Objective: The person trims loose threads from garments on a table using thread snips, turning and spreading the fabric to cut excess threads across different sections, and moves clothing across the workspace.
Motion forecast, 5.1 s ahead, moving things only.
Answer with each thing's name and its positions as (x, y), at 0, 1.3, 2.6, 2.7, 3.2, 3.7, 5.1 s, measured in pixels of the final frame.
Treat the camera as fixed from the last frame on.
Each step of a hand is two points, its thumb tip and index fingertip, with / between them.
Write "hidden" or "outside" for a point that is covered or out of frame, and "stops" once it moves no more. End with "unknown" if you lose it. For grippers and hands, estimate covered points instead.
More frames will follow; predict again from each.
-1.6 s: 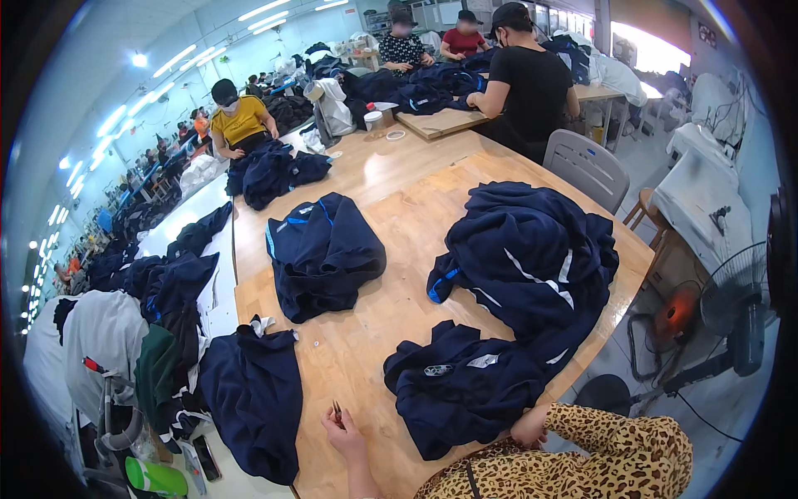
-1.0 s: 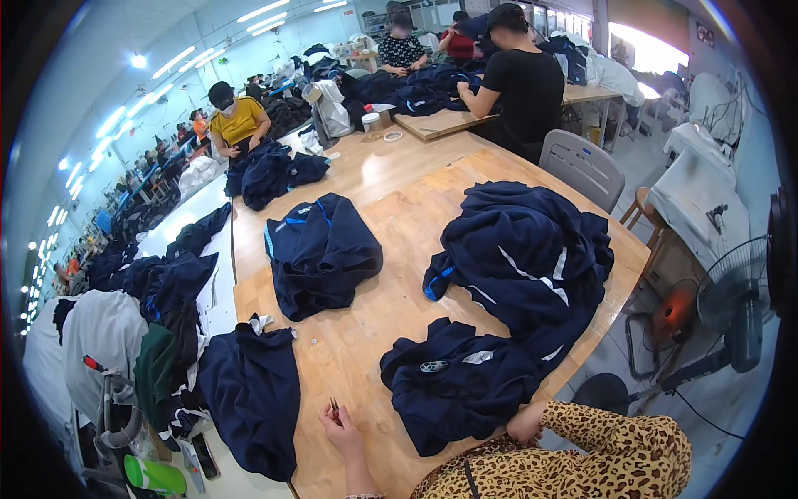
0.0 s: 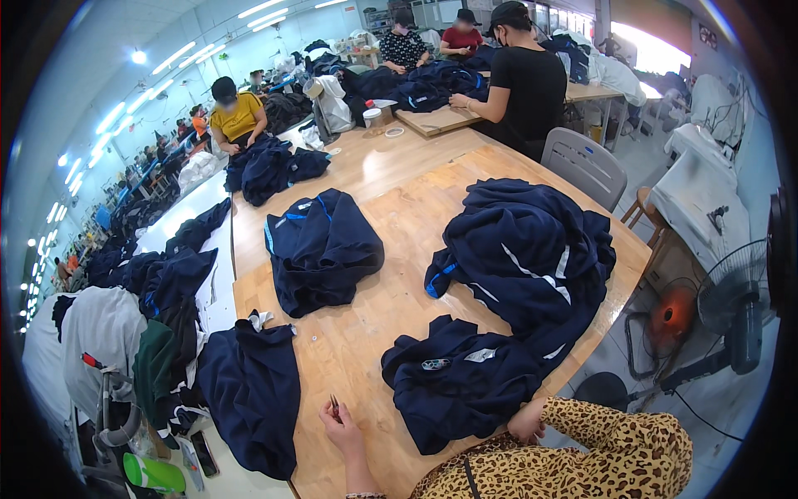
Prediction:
metal thread snips: (334, 407) (335, 410) (410, 404) (408, 401) (395, 411) (396, 413) (427, 411)
left hand: (342, 405)/(332, 402) (341, 409)/(331, 405) (423, 388)/(414, 388) (418, 387)/(411, 388) (402, 392)/(394, 393) (397, 394)/(391, 396) (446, 402)/(440, 399)
right hand: (525, 443)/(528, 443) (526, 444)/(534, 443) (459, 412)/(456, 392) (464, 412)/(460, 393) (463, 414)/(460, 402) (453, 411)/(453, 398) (465, 390)/(459, 382)

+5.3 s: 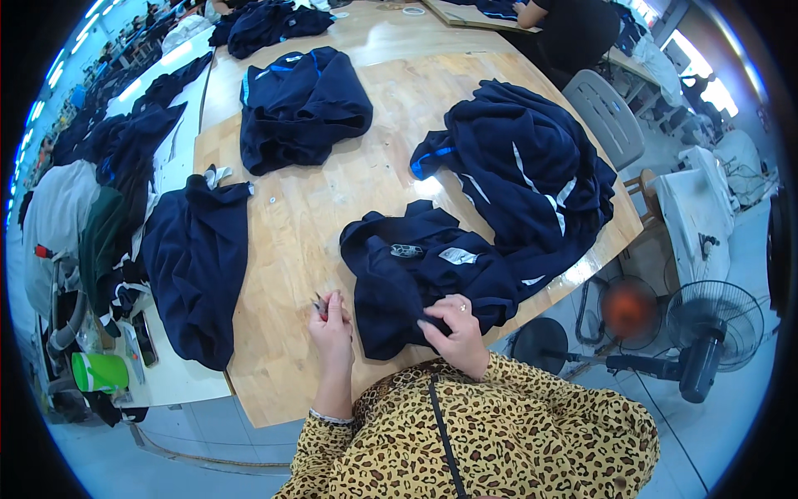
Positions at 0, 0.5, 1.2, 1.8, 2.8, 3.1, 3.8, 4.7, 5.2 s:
metal thread snips: (322, 307) (325, 310) (317, 290) (320, 287) (262, 232) stops
left hand: (336, 294)/(341, 296) (336, 297)/(344, 298) (325, 278)/(330, 278) (326, 277)/(332, 279) (260, 232)/(259, 236) stops
right hand: (424, 324)/(426, 313) outside (595, 495)/(590, 478) (584, 495)/(566, 473) (273, 402)/(274, 374) (279, 406)/(283, 377) (293, 404)/(291, 372) (286, 409)/(278, 374) (293, 405)/(288, 375)

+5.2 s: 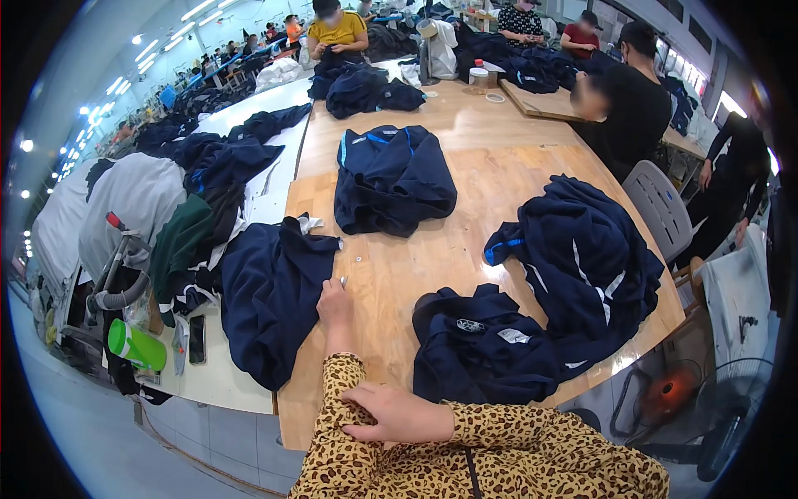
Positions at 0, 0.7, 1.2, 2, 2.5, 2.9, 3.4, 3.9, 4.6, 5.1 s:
metal thread snips: (342, 283) (339, 282) (340, 281) (340, 281) (341, 281) (345, 280) (345, 281) (342, 284) (379, 329) (384, 330)
left hand: (342, 283)/(337, 287) (340, 283)/(337, 287) (338, 283)/(336, 286) (339, 285)/(336, 286) (340, 284)/(337, 286) (343, 282)/(339, 286) (343, 282)/(339, 286) (341, 284)/(337, 288) (393, 322)/(397, 324) (396, 325)/(399, 325)
right hand: (346, 429)/(348, 404) (510, 286)/(513, 282) (506, 294)/(512, 280) (506, 303)/(511, 280) (506, 294)/(512, 280) (507, 293)/(513, 281) (511, 301)/(514, 281) (508, 293)/(514, 282) (506, 293)/(511, 284) (506, 291)/(508, 287)

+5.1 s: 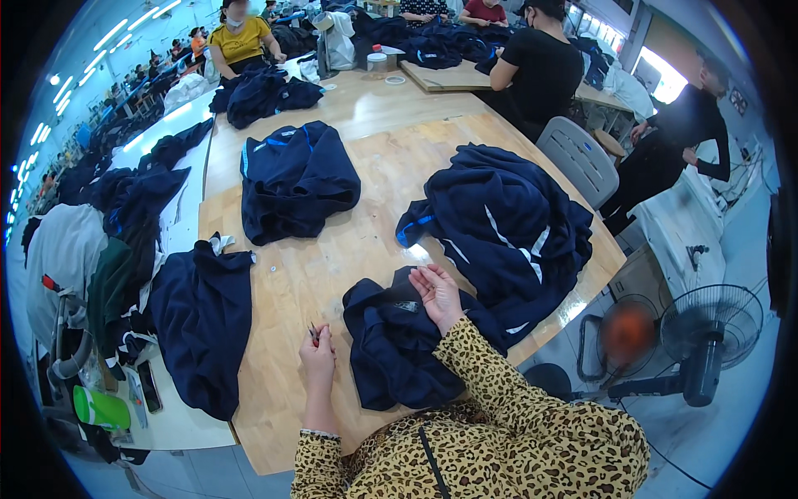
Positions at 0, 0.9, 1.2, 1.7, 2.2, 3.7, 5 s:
metal thread snips: (314, 334) (324, 332) (323, 333) (324, 335) (323, 333) (328, 321) (348, 346)
navy garment with logo and white label: (403, 341) (403, 341) (403, 341) (403, 341) (403, 341) (409, 336) (381, 292)
left hand: (325, 327)/(328, 326) (332, 327)/(333, 324) (332, 328)/(333, 325) (333, 328)/(333, 325) (333, 328)/(333, 325) (337, 312)/(350, 309) (328, 321)/(345, 305)
right hand: (427, 269)/(430, 265) (434, 268)/(430, 270) (434, 268)/(429, 271) (432, 268)/(428, 268) (454, 263)/(448, 288) (392, 382)/(388, 376) (395, 367)/(396, 348)

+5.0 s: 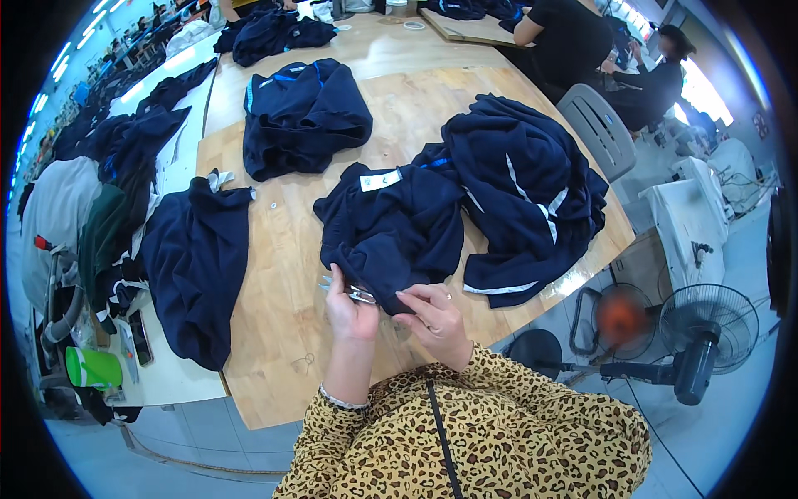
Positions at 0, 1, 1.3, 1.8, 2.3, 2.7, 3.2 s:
metal thread snips: (349, 291) (344, 318) (393, 306) (400, 298) (401, 297) (311, 306) (321, 237)
left hand: (330, 262)/(349, 246) (362, 307)/(349, 298) (398, 316)/(384, 298) (402, 309)/(390, 294) (402, 307)/(391, 291) (332, 293)/(320, 284) (333, 236)/(332, 239)
right hand: (400, 316)/(403, 296) (431, 282)/(428, 285) (425, 285)/(423, 288) (421, 292)/(418, 292) unknown

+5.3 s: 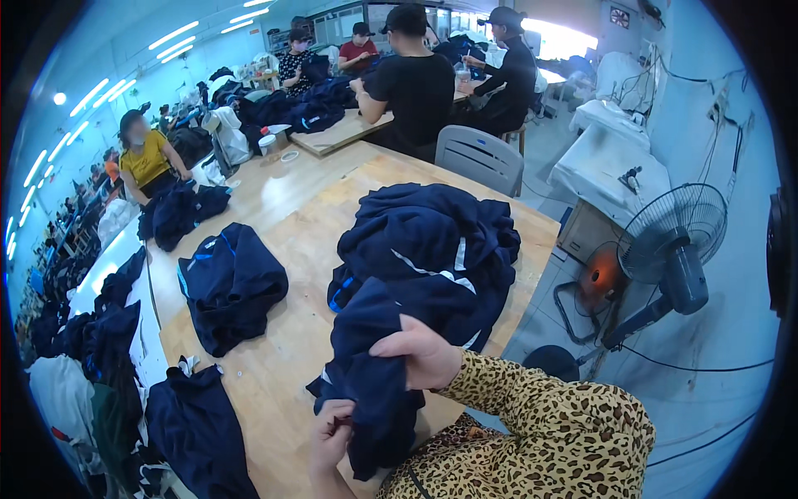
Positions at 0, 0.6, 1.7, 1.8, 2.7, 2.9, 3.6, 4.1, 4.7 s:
metal thread snips: hidden hidden (281, 413) (283, 404) (288, 428) (300, 429) (313, 438) (304, 427) (294, 414)
navy garment with logo and white label: (372, 372) (366, 349) (299, 373) (303, 371) (307, 373) (307, 373) (308, 369) (311, 367) (306, 377)
left hand: (351, 421)/(351, 412) (347, 398)/(341, 387) (292, 410)/(279, 408) (293, 403)/(278, 401) (293, 420)/(283, 422) (301, 422)/(292, 421) (312, 429)/(299, 424) (330, 430)/(325, 425) (299, 409)/(292, 410)
right hand: (379, 344)/(358, 331) (372, 254)/(345, 259) (353, 371)/(339, 348) (343, 374)/(328, 356) (352, 393)/(346, 379) (362, 413)/(356, 399) (399, 392)/(390, 377) (416, 367)/(410, 362) (379, 342)/(380, 340)

